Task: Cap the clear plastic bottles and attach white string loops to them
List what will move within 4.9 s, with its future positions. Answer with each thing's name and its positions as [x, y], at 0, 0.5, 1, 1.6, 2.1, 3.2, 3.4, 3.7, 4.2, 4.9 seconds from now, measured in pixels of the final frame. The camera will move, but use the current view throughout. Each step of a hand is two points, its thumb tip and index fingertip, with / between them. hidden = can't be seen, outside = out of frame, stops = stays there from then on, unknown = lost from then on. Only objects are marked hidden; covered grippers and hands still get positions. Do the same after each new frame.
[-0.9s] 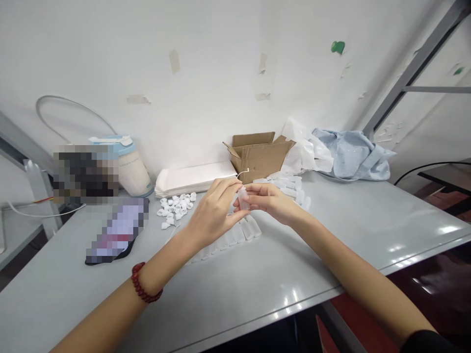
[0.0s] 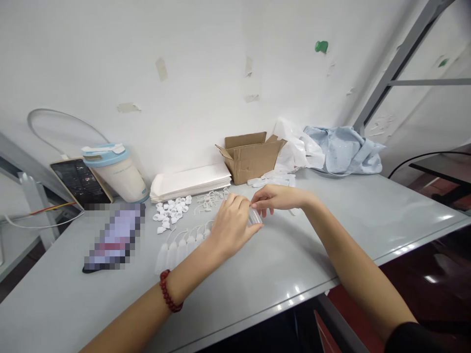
clear plastic bottle: hidden hidden hidden hidden hidden [249, 186] [241, 193] [230, 200] stops
white string loop with cap: hidden hidden hidden hidden hidden [206, 192] [215, 195] [219, 197] [220, 197] [225, 192]
left hand: [262, 224]/[256, 210] [263, 230]/[257, 214] [258, 231]/[254, 217] [258, 232]/[253, 218] [205, 208]/[210, 204] [202, 194]/[203, 198] [212, 196]/[212, 201] [219, 200]/[221, 206] [220, 197]/[224, 204] [225, 197]/[228, 196]
right hand: [252, 209]/[257, 214] [260, 215]/[260, 220] [258, 215]/[257, 219] [257, 215]/[256, 218] [267, 187]/[259, 186] [250, 190]/[244, 183] [238, 198]/[232, 193] [234, 203]/[227, 199] [234, 204]/[225, 198] [233, 204]/[224, 193]

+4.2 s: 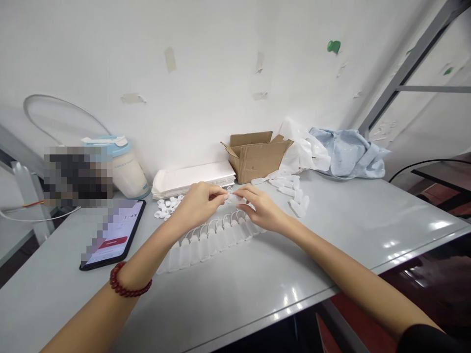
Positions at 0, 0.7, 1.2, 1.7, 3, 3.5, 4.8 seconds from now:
clear plastic bottle: [235, 199] [237, 197] [237, 201] [243, 196] [274, 219] [271, 223] [264, 222]
white string loop with cap: [227, 196] [231, 191] [235, 192] [240, 180] hidden hidden [256, 207]
left hand: [227, 196]/[231, 203] [232, 196]/[235, 196] [236, 194]/[242, 197] [236, 197]/[240, 188] [273, 224]/[270, 217] [269, 227]/[268, 221] [207, 185]/[212, 188]
right hand: [240, 204]/[231, 197] [239, 204]/[230, 192] [236, 206]/[229, 191] [240, 199]/[237, 192] [269, 213]/[269, 216] [268, 215]/[267, 218] [294, 211]/[302, 211]

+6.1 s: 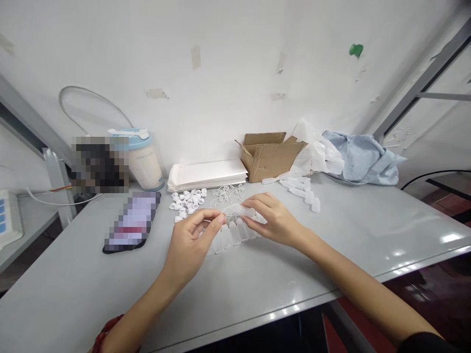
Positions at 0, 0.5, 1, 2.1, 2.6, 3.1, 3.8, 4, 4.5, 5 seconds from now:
clear plastic bottle: [245, 210] [244, 211] [236, 219] [221, 276] [179, 309] [183, 296] [168, 298] [171, 296] [182, 304] [190, 297]
white string loop with cap: [228, 210] [227, 213] [213, 220] [216, 254] [191, 266] [192, 263] [196, 266] [198, 263] [200, 265] [194, 268]
left hand: [225, 217]/[226, 219] [225, 219]/[226, 223] [232, 222]/[229, 221] [218, 291]/[223, 267] [172, 327]/[189, 292] [181, 315]/[191, 283] [160, 320]/[183, 279] [159, 314]/[186, 279] [174, 318]/[196, 285] [189, 314]/[196, 279]
right hand: [245, 217]/[242, 210] [244, 218]/[240, 209] [240, 227]/[230, 215] [238, 281]/[213, 272] [255, 200]/[251, 202] [257, 198]/[253, 200] [261, 194]/[257, 195] stops

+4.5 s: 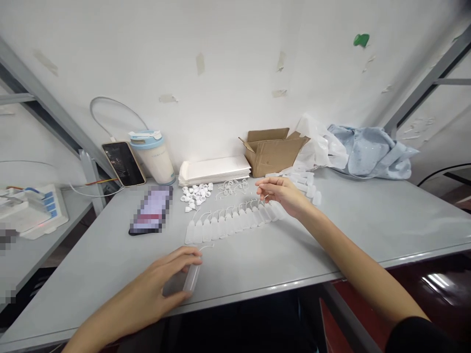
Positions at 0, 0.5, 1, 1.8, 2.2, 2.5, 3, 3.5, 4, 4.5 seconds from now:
clear plastic bottle: hidden hidden hidden [273, 175] [272, 175] [271, 176] [271, 175] [236, 201] [236, 205] [237, 206]
white string loop with cap: hidden hidden hidden hidden hidden [210, 183] [202, 188] [222, 201] stops
left hand: [186, 286]/[203, 263] [198, 285]/[203, 258] [198, 282]/[202, 254] [218, 191]/[224, 190] [226, 185]/[229, 187] [212, 188]/[211, 186] [208, 191]/[202, 189] [230, 201]/[227, 200] [232, 207]/[231, 206] [237, 211]/[236, 211]
right hand: [261, 187]/[257, 187] [259, 189]/[257, 189] [260, 187]/[258, 186] [285, 176]/[279, 172] [279, 179]/[270, 174] [275, 180]/[269, 174] [272, 178]/[265, 170] [242, 208]/[249, 209] [239, 212]/[244, 206] [241, 211]/[245, 206]

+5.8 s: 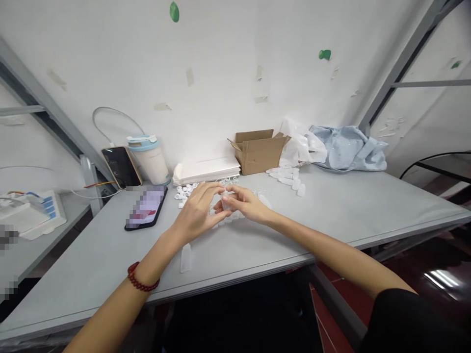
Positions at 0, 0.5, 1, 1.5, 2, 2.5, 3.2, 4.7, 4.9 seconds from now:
clear plastic bottle: [227, 201] [203, 254] [198, 254] [198, 252] [198, 256] stops
clear plastic bottle: hidden hidden hidden hidden hidden hidden [285, 189] [227, 196] [227, 196]
white string loop with cap: [224, 188] [207, 232] [206, 232] [205, 230] [201, 234] stops
white string loop with cap: hidden hidden hidden hidden hidden [215, 179] [199, 181] [220, 191] [220, 190]
left hand: [229, 211]/[229, 193] [201, 266]/[204, 245] [198, 264]/[201, 246] [196, 259]/[200, 242] [215, 190]/[220, 189] [211, 182]/[214, 184] [199, 180]/[198, 181] [223, 190]/[225, 196] [224, 191]/[225, 197]
right hand: [223, 198]/[219, 195] [219, 232]/[215, 235] [220, 220]/[219, 224] [222, 216]/[221, 220] [253, 177]/[251, 181] [293, 174]/[293, 169] [280, 191]/[284, 187] [226, 203]/[220, 191] [226, 201]/[222, 194]

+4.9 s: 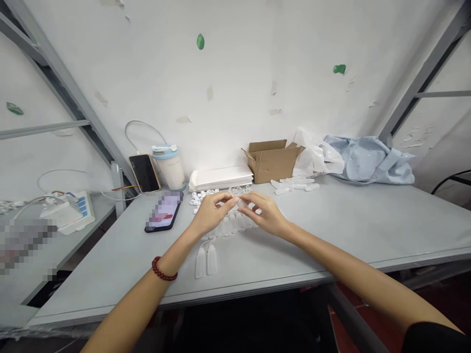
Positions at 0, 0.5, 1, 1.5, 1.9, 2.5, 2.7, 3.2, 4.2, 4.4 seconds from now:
clear plastic bottle: [242, 204] [242, 205] [240, 203] [236, 223] [228, 259] [223, 258] [221, 261] stops
white string loop with cap: [235, 197] [234, 191] [235, 192] [237, 211] [229, 242] [228, 241] [226, 241] [225, 239] [222, 240] [222, 240]
left hand: [239, 198]/[240, 204] [239, 202]/[239, 198] [235, 202]/[234, 195] [242, 232]/[244, 211] [231, 266]/[235, 239] [224, 271]/[228, 244] [222, 277]/[225, 245] [222, 274]/[225, 248] [234, 195]/[238, 196] [234, 190]/[236, 192]
right hand: [241, 209]/[237, 201] [239, 210]/[236, 201] [238, 210]/[239, 204] [234, 219]/[235, 217] [230, 247]/[233, 254] [229, 258]/[227, 259] [229, 262]/[225, 256] [228, 265]/[222, 257] [277, 188]/[270, 187] [285, 188]/[275, 186]

